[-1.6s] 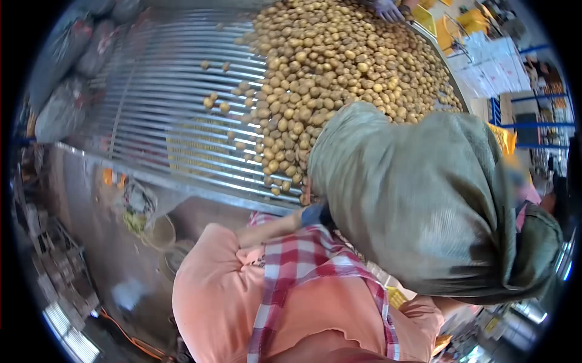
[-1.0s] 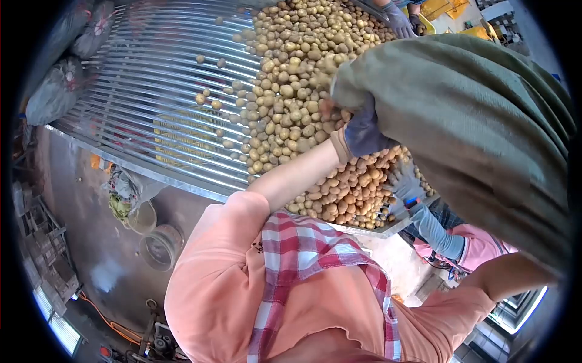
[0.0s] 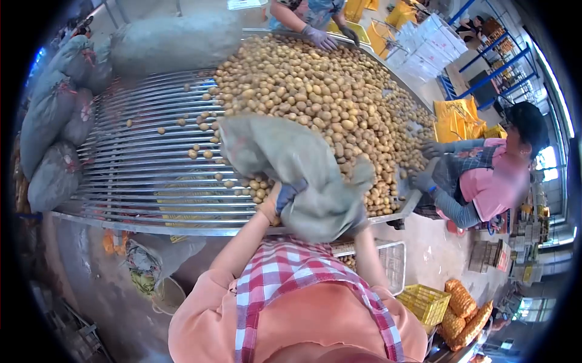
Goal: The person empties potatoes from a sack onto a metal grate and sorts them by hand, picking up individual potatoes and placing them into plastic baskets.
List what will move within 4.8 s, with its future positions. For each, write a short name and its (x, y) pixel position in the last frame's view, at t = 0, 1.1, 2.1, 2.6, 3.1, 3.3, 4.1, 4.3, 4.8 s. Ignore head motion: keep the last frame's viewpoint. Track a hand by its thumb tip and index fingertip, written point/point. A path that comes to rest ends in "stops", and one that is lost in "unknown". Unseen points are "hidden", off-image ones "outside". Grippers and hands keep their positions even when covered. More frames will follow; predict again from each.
green woven sack: (296, 172) (188, 273) (136, 267) (138, 269) (151, 254) (139, 253) hidden hidden hidden
left hand: (307, 185)/(302, 167) (163, 276)/(159, 256) (131, 281)/(133, 281) (132, 272)/(134, 272) (145, 277)/(144, 273) (140, 270)/(139, 268) (181, 224)/(183, 215) (202, 200)/(206, 192) (304, 176)/(304, 166)

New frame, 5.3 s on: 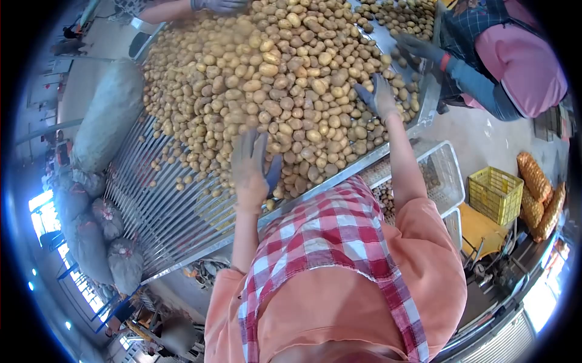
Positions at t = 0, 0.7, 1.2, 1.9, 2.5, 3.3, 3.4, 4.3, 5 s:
oblong yellow potato: hidden (335, 99) (304, 127) hidden hidden hidden hidden hidden hidden
left hand: (276, 157)/(264, 135) (252, 157)/(242, 146) (301, 137)/(306, 126) (245, 159)/(239, 151) (300, 100)/(293, 78) (298, 130)/(296, 115) (298, 130)/(295, 114) (334, 85)/(337, 77) (246, 127)/(261, 135)
right hand: (355, 88)/(376, 75) (334, 110)/(337, 97) (307, 134)/(308, 106) (299, 84)/(297, 76) (385, 165)/(400, 153) (296, 50)/(295, 43) (331, 62)/(328, 58) (347, 123)/(367, 102) (305, 43)/(310, 32)

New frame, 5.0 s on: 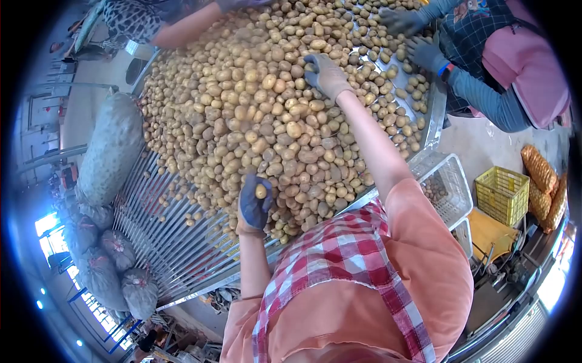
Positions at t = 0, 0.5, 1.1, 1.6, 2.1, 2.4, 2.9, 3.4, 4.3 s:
small yellow potato: (261, 191) (394, 202) hidden hidden hidden hidden hidden hidden hidden
small yellow potato: (309, 67) (390, 212) hidden hidden hidden hidden hidden hidden hidden
left hand: (253, 176)/(269, 182) (353, 211)/(349, 186) (287, 219)/(277, 204) (289, 200)/(274, 181) (346, 178)/(348, 167) (343, 184)/(346, 164) (341, 181)/(344, 161) (345, 185)/(346, 163) (346, 182)/(346, 162)
right hand: (305, 74)/(309, 60) (405, 197)/(392, 193) (336, 180)/(351, 155) (361, 76)/(378, 60) (360, 174)/(376, 150) (353, 151)/(371, 126) unknown

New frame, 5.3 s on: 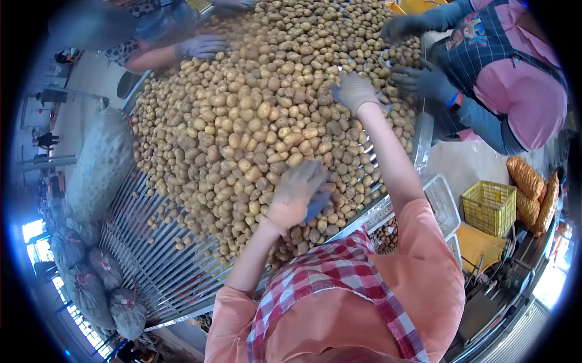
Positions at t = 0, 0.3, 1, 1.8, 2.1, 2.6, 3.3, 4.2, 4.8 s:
left hand: (321, 193)/(324, 171) (308, 159)/(301, 139) (324, 193)/(322, 176) (331, 189)/(328, 173) (358, 150)/(357, 142) (314, 185)/(316, 183) (340, 224)/(343, 203) (334, 219)/(332, 203) (334, 219)/(331, 203)
right hand: (331, 87)/(340, 81) (292, 104)/(297, 94) (277, 53)/(276, 48) (414, 240)/(410, 242) (397, 203)/(412, 188) (368, 127)/(378, 117) (430, 251)/(424, 255) (414, 181)/(406, 173) (428, 162)/(412, 155)

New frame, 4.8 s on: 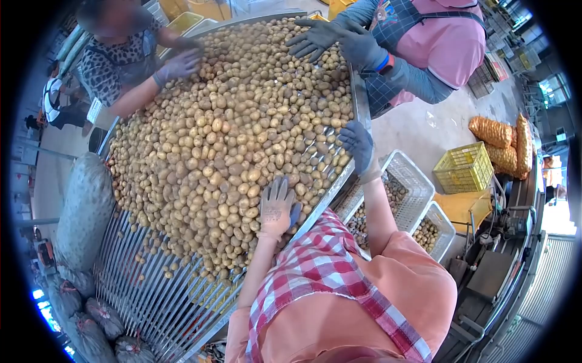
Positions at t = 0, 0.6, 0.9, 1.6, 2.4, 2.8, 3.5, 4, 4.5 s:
left hand: (297, 205)/(291, 191) (297, 204)/(291, 192) (298, 204)/(291, 192) (295, 203)/(292, 193) (269, 157)/(263, 142) (247, 129)/(241, 112) (295, 194)/(293, 180) (228, 154)/(222, 140) (268, 197)/(261, 181)
right hand: (359, 123)/(347, 125) (330, 134)/(318, 139) (315, 148)/(307, 153) (295, 175)/(298, 170) (289, 147)/(297, 129) (282, 96)/(288, 81) (245, 112)/(246, 106) (252, 131)/(249, 124) (210, 126)/(202, 123)

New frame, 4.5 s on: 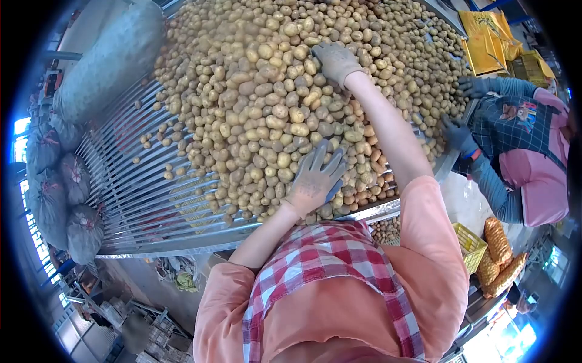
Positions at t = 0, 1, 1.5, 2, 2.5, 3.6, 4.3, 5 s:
tan oval potato: hidden hidden hidden (283, 146) (305, 186) hidden hidden hidden
left hand: (340, 181)/(343, 162) (291, 134)/(289, 127) (287, 130)/(285, 125) (286, 156)/(288, 140) (311, 199)/(308, 179) (363, 164)/(370, 144) (324, 197)/(340, 177) (217, 204)/(205, 192)
right hand: (326, 63)/(317, 52) (371, 194)/(389, 181) (350, 173)/(355, 160) (344, 179)/(352, 159) (350, 168)/(332, 176) (362, 167)/(382, 153) (367, 178)/(385, 160) (351, 200)/(354, 189)

